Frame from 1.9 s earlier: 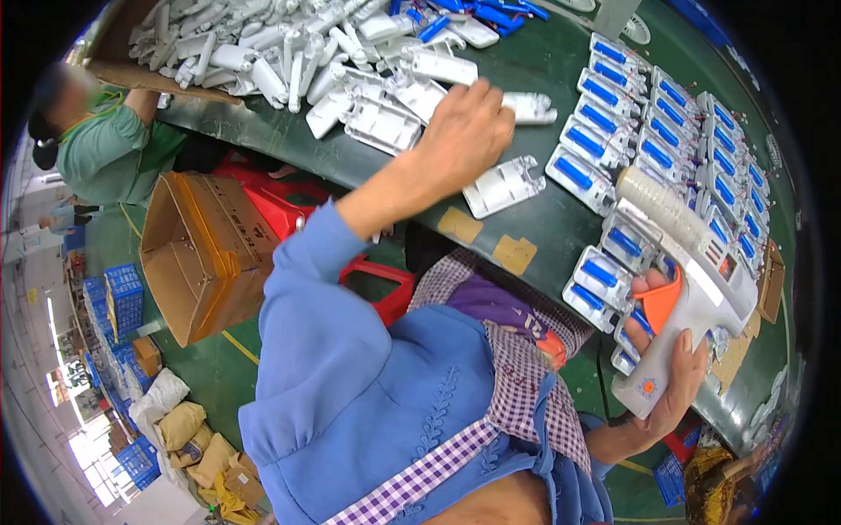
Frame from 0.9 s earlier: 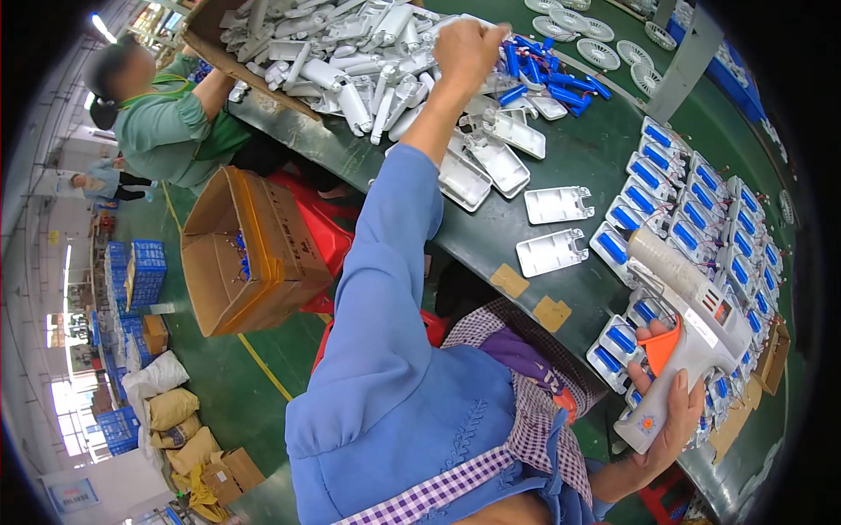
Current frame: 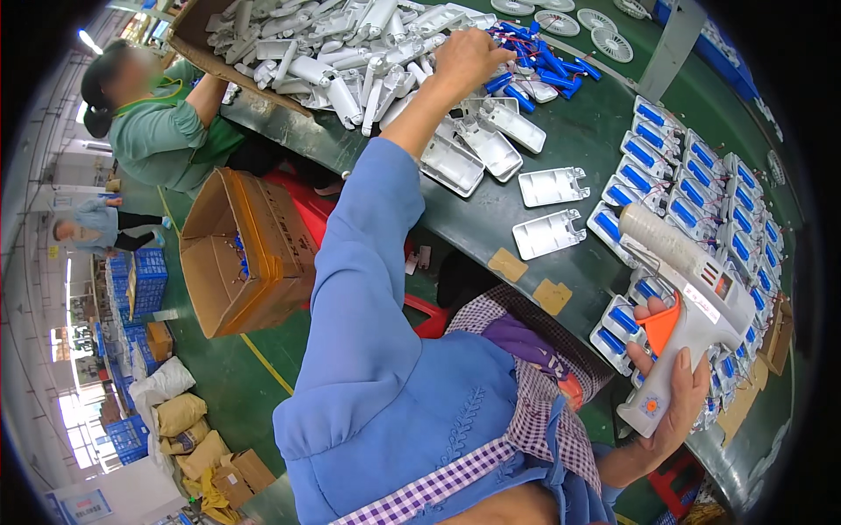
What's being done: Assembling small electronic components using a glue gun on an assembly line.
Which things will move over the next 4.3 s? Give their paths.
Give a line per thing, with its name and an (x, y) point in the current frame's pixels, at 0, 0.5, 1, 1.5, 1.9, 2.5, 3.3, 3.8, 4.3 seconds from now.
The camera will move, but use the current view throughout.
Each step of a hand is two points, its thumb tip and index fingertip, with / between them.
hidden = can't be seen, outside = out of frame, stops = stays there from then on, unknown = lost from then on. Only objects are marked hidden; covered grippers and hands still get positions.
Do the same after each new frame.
white hot glue gun with orange trigger: (696, 295) (696, 300) (698, 304) (699, 305) (699, 305) (695, 302) (696, 307) (663, 283) (644, 230)
left hand: (515, 59)/(496, 55) (524, 66)/(520, 61) (511, 38)/(511, 40) (496, 25)/(498, 25) (479, 35)/(481, 35) (472, 35)/(478, 36) (467, 26)/(466, 21) (502, 166)/(511, 158) (485, 227)/(462, 181)
right hand: (684, 343)/(680, 304) (686, 345)/(682, 306) (686, 348)/(681, 309) (687, 349)/(681, 312) (686, 349)/(681, 311) (685, 347)/(679, 308) (686, 351)/(680, 311) (657, 325)/(647, 287) (638, 266)/(629, 239)

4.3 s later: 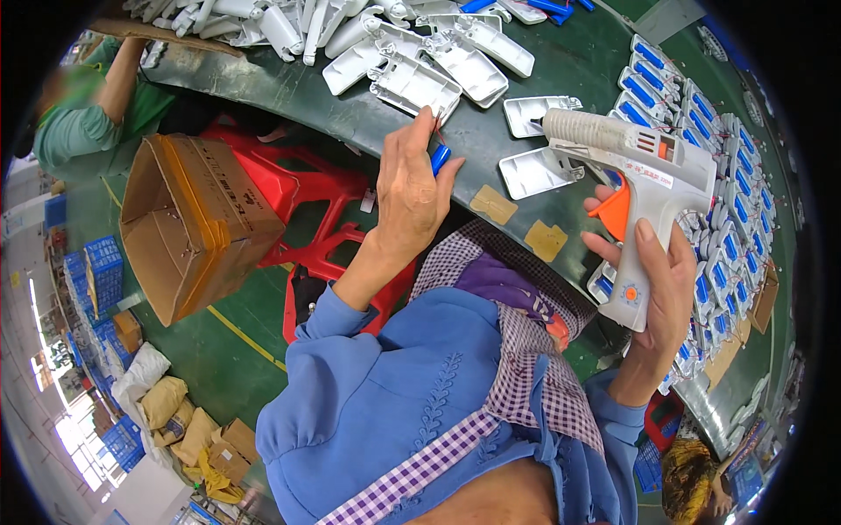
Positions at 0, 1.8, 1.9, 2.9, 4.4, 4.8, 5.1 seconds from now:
white hot glue gun with orange trigger: (649, 177) (665, 181) (665, 178) (661, 182) (635, 232) (655, 222) (653, 226)
blue battery with wire lead: (439, 159) (540, 116) stops
left hand: (456, 161)/(430, 110) (532, 119)/(526, 104) (532, 119)/(525, 104) (529, 113)/(523, 105) (473, 150)/(455, 127) (441, 145)/(423, 129) (457, 149)/(443, 137)
right hand: (646, 217)/(629, 183) (662, 219)/(644, 194) (661, 216)/(644, 192) (650, 220)/(637, 202) (623, 275)/(613, 244) (646, 263)/(634, 236) (641, 268)/(631, 242)

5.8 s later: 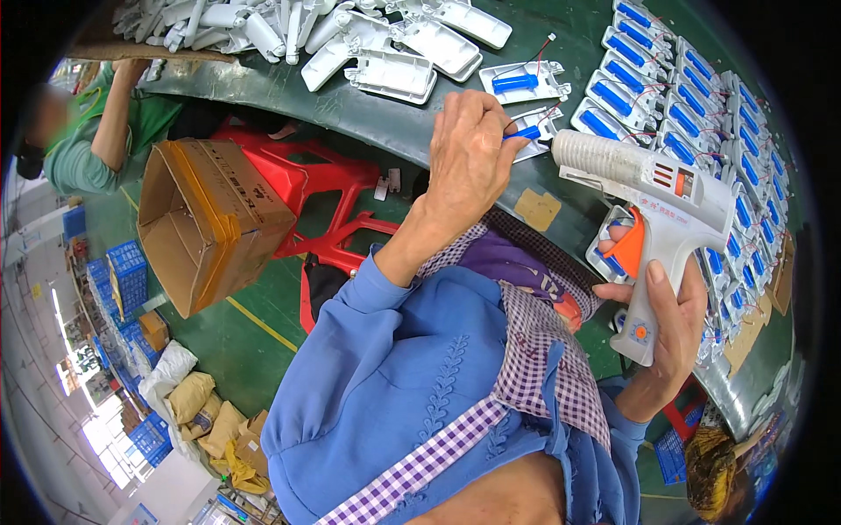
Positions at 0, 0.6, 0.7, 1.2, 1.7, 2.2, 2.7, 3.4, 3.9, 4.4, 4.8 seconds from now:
white hot glue gun with orange trigger: (662, 210) (654, 184) (654, 180) (656, 203) (673, 215) (686, 231) (735, 247) (747, 300) (723, 255) (706, 265) (709, 260)
white plastic casing: (523, 83) (523, 83) (523, 83) (523, 83) (523, 83) (526, 89) (517, 97) (581, 150) stops
white plastic casing: (526, 135) (526, 135) (526, 135) (526, 135) (526, 135) (530, 131) (514, 138) (561, 182) stops
blue battery with wire lead: (515, 84) (515, 84) (515, 84) (515, 84) (515, 84) (514, 90) (505, 97) (575, 145) stops
blue battery with wire lead: (520, 135) (520, 135) (521, 135) (520, 134) (521, 133) (513, 133) (500, 135) (551, 175) stops
left hand: (517, 143)/(509, 128) (514, 141)/(506, 128) (513, 142)/(506, 128) (512, 141)/(506, 126) (514, 125)/(505, 113) (504, 118)/(499, 112) (490, 119)/(489, 112) (554, 169)/(569, 150) (628, 377)/(663, 315) (622, 364)/(647, 314) (630, 361)/(649, 309)
right hand: (659, 257)/(645, 217) (650, 232)/(637, 194) (647, 228)/(635, 193) (648, 249)/(638, 221) (670, 261)/(654, 215) (680, 281)/(665, 226) (728, 306)/(711, 242) (725, 344)/(725, 282) (698, 373)/(726, 343) (689, 295)/(721, 297) (696, 287)/(728, 287)

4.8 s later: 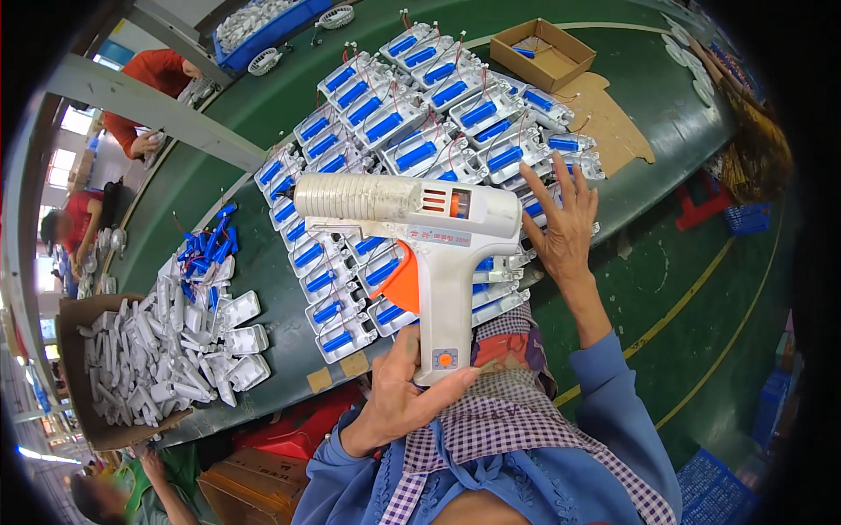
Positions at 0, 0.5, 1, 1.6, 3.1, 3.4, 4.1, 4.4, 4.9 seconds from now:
white hot glue gun with orange trigger: (434, 239) (417, 243) (441, 228) (419, 189) (367, 221) (358, 227) (361, 272) (355, 285) (311, 249)
white plastic casing: hidden hidden hidden hidden (271, 291) (272, 314) stops
blue battery with wire lead: hidden hidden (217, 293) (217, 293) (217, 293) (217, 293) (217, 293) (216, 294) (180, 349)
left hand: (474, 375)/(444, 333) (465, 378)/(433, 337) (505, 395)/(460, 351) (270, 315)/(253, 310) (280, 285)/(270, 280) (275, 300)/(266, 286) (220, 296)/(211, 299) (219, 297)/(206, 294) (191, 332)/(189, 322)
right hand: (515, 212)/(522, 171) (567, 201)/(575, 175) (498, 281)/(432, 239) (445, 232)/(410, 194) (397, 277)/(376, 237) (378, 284)/(372, 240) (341, 328)/(336, 293) (348, 341)/(339, 295) (325, 286)/(319, 267)

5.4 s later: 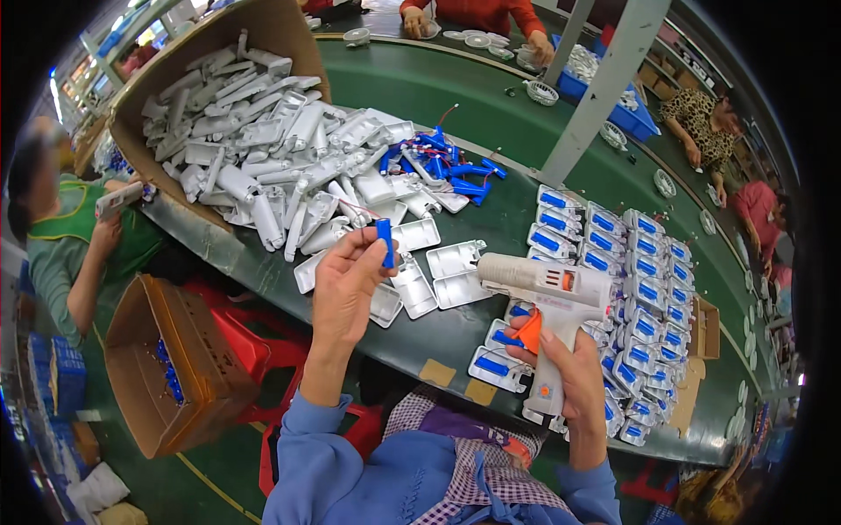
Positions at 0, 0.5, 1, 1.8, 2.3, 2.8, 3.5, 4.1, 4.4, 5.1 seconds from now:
white hot glue gun with orange trigger: (559, 298) (537, 269) (524, 270) (543, 268) (557, 277) (546, 263) (549, 277) (557, 284) (557, 288) (555, 296)
blue battery with wire lead: (385, 243) (377, 236) (396, 238) (435, 241) (450, 252) (451, 252) (450, 252) stops
blue battery with wire lead: hidden hidden hidden hidden hidden hidden hidden (497, 165) (482, 159) (368, 197)
left hand: (380, 246)/(381, 231) (386, 243)/(381, 226) (407, 243)/(401, 230) (442, 240)/(435, 227) (452, 250)/(448, 241) (449, 252)/(446, 241) (450, 250)/(447, 240) (493, 177)/(480, 161) (489, 142)/(477, 135) (363, 169)/(368, 175)
right hand: (545, 327)/(532, 308) (528, 295)/(516, 285) (516, 297)/(506, 291) (536, 289)/(524, 285) (552, 298)/(536, 291) (542, 284)/(527, 279) (541, 299)/(529, 297) (553, 306)/(534, 293) (557, 315)/(538, 301) (550, 320)/(531, 304)

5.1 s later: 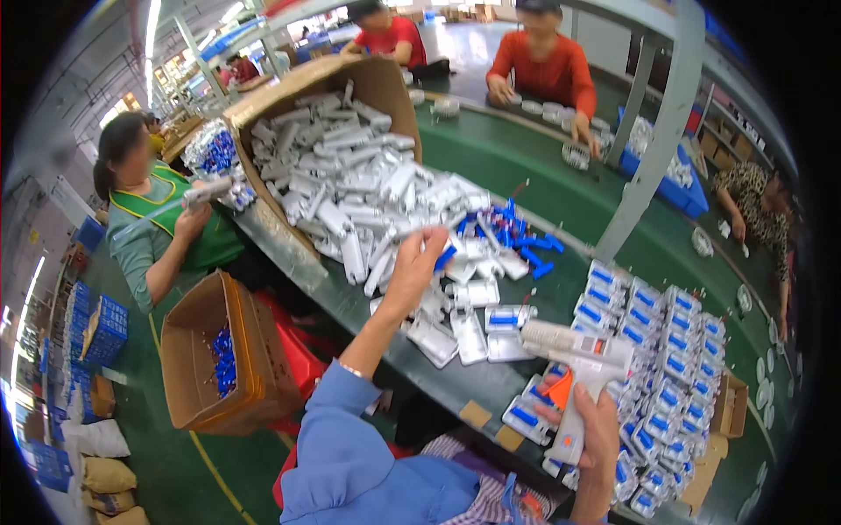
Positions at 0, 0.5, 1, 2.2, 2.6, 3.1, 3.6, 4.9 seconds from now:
white hot glue gun with orange trigger: (587, 365) (585, 371) (579, 374) (589, 371) (589, 375) (598, 384) stops
blue battery with wire lead: (444, 259) (476, 307) (440, 356) (494, 330) (507, 331) (510, 343) stops
left hand: (444, 233)/(447, 239) (465, 299)/(475, 289) (434, 354)/(445, 341) (491, 334)/(486, 320) (507, 331)/(504, 320) (507, 342)/(504, 332) (508, 341)/(505, 332) (447, 14)/(439, 16)
right hand: (579, 385)/(567, 371) (575, 394)/(564, 380) (573, 395)/(560, 384) (579, 389)/(569, 386) (578, 394)/(570, 394) (592, 401)/(581, 387) (596, 402)/(584, 386) (593, 406)/(580, 398)

